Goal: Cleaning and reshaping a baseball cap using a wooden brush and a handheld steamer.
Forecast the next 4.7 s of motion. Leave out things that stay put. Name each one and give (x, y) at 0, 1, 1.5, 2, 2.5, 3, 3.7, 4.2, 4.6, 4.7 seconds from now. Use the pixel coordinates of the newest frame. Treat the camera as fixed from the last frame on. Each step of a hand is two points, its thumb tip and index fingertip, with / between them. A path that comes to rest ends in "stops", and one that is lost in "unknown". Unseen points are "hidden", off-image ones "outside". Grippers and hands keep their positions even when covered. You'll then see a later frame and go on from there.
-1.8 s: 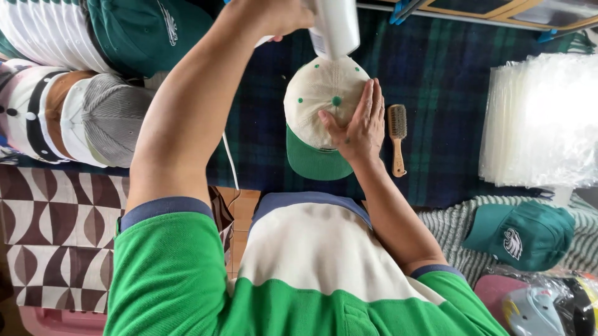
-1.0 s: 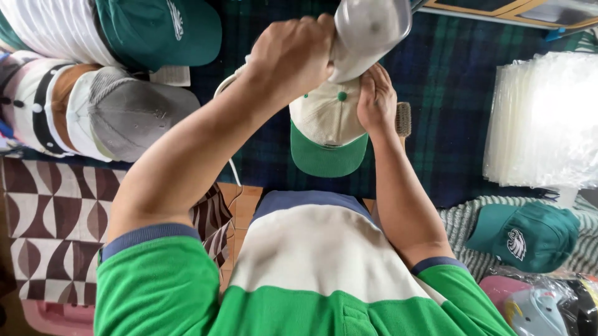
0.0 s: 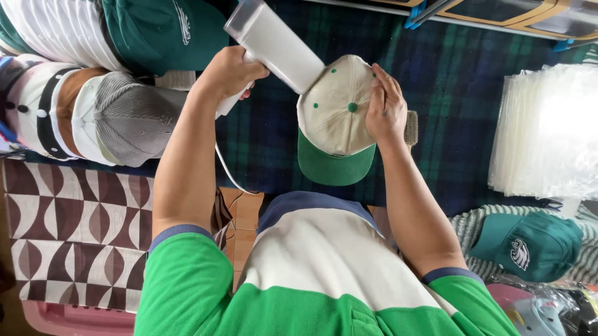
white handheld steamer: (269, 49) (349, 45) (288, 41) (302, 80) (333, 75) (283, 92) (261, 123) (259, 104) (278, 106) (307, 82)
left hand: (263, 73)/(256, 75) (321, 73)/(306, 55) (271, 58)/(259, 65) (293, 113)/(271, 100) (302, 103)/(290, 100) (277, 125)/(265, 117) (270, 145)/(271, 143) (265, 123)/(263, 124) (275, 135)/(260, 144) (293, 119)/(282, 103)

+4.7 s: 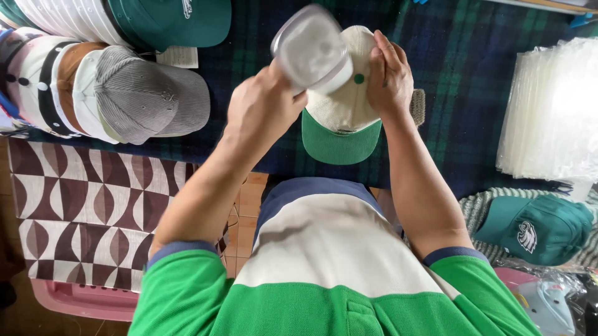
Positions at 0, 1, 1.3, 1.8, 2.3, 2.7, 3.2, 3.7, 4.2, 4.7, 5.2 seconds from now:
white handheld steamer: (313, 52) (262, 96) (266, 64) (264, 66) (262, 95) (339, 40) (268, 91) (265, 63) (302, 51) (271, 39) (327, 37)
left hand: (298, 92)/(287, 75) (267, 119)/(267, 120) (265, 86)/(268, 83) (264, 87)/(263, 88) (265, 118)/(264, 113) (315, 71)/(299, 62) (267, 117)/(259, 115) (269, 84)/(264, 82) (285, 90)/(272, 74) (267, 62)/(266, 64) (296, 76)/(289, 56)

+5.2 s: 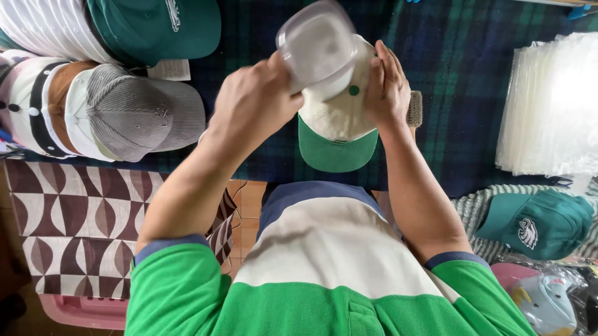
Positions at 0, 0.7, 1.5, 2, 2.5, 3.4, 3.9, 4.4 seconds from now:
white handheld steamer: (320, 50) (259, 36) (467, 98) (417, 54) (407, 56) (434, 72) (422, 26) (447, 86)
left hand: (290, 92)/(281, 72) (281, 77)/(249, 51) (325, 44)/(334, 42) (339, 78)/(315, 52) (329, 77)/(310, 52) (343, 69)/(332, 38) (340, 48)/(339, 32) (356, 36)/(350, 35)
right hand: (380, 61)/(379, 42) (350, 101)/(352, 79) (449, 140)/(451, 133) (421, 96)/(429, 64) (414, 96)/(429, 73) (434, 113)/(439, 95) (446, 32)/(443, 44) (452, 117)/(444, 110)

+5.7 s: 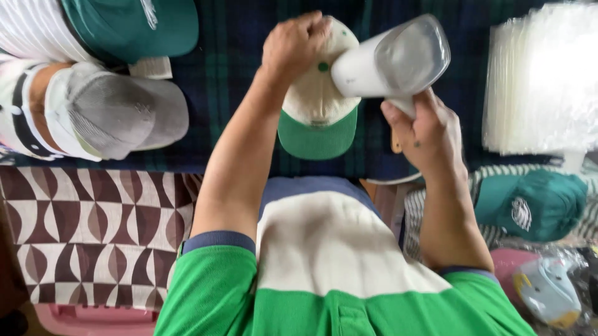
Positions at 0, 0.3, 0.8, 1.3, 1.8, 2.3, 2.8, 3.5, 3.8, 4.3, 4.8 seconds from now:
white handheld steamer: (392, 63) (388, 58) (419, 54) (405, 81) (381, 44) (378, 33) (365, 14) (408, 73) (383, 18) (408, 95) (413, 105)
left hand: (329, 23)/(319, 13) (323, 23)/(313, 17) (325, 20)/(309, 18) (326, 20)/(307, 18) (320, 18)/(307, 17) (317, 17)/(308, 18) (314, 16)/(307, 17) (314, 18)/(312, 24) (314, 16)/(314, 24) (313, 18)/(314, 31) (314, 17)/(314, 32)
right hand: (388, 107)/(404, 90) (385, 103)/(400, 82) (420, 78)/(416, 81) (393, 117)/(399, 106) (375, 89)/(395, 68) (376, 81)/(397, 51) (380, 31)/(396, 13) (401, 113)/(410, 103) (406, 28)/(409, 23) (409, 116)/(399, 119) (410, 129)/(405, 120)

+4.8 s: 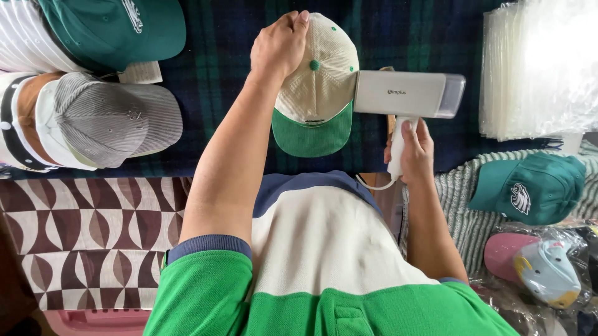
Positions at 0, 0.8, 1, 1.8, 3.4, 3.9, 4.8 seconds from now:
white handheld steamer: (408, 97) (408, 46) (409, 100) (372, 95) (377, 75) (375, 131) (371, 89)
left hand: (302, 12)/(304, 26) (302, 13)/(303, 25) (302, 11)/(304, 29) (306, 8)/(291, 4) unknown
right hand: (406, 122)/(401, 113) (414, 69)/(408, 73) (404, 126)/(404, 131) (361, 136)/(380, 124) (364, 114)/(385, 108) (361, 149)/(364, 142) (363, 127)/(378, 116)

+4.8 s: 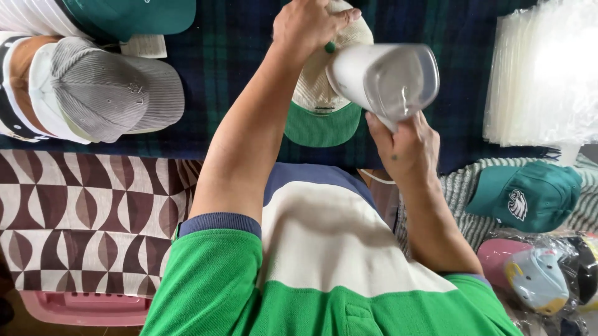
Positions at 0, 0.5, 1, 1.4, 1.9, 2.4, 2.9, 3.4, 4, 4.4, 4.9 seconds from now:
white handheld steamer: (385, 80) (403, 41) (405, 80) (411, 20) (429, 15) (423, 73) (388, 5) (409, 34) (409, 66) outside (408, 71)
left hand: (358, 10)/outside (354, 5)/outside (331, 72)/(307, 27) (338, 99)/(301, 53) (321, 35)/(312, 5) outside (322, 2)/outside (328, 1)/(325, 2) (305, 17)/(300, 5) (316, 14)/outside (341, 3)/(336, 8)
right hand: (373, 118)/(389, 108) (388, 86)/(410, 68) (394, 115)/(407, 107) (398, 68)/(414, 49) (428, 38)/(428, 48) (415, 101)/(417, 98) (389, 40)/(403, 12) (412, 52)/(407, 61) (400, 102)/(414, 112) outside/(418, 7) (408, 88)/(401, 94)

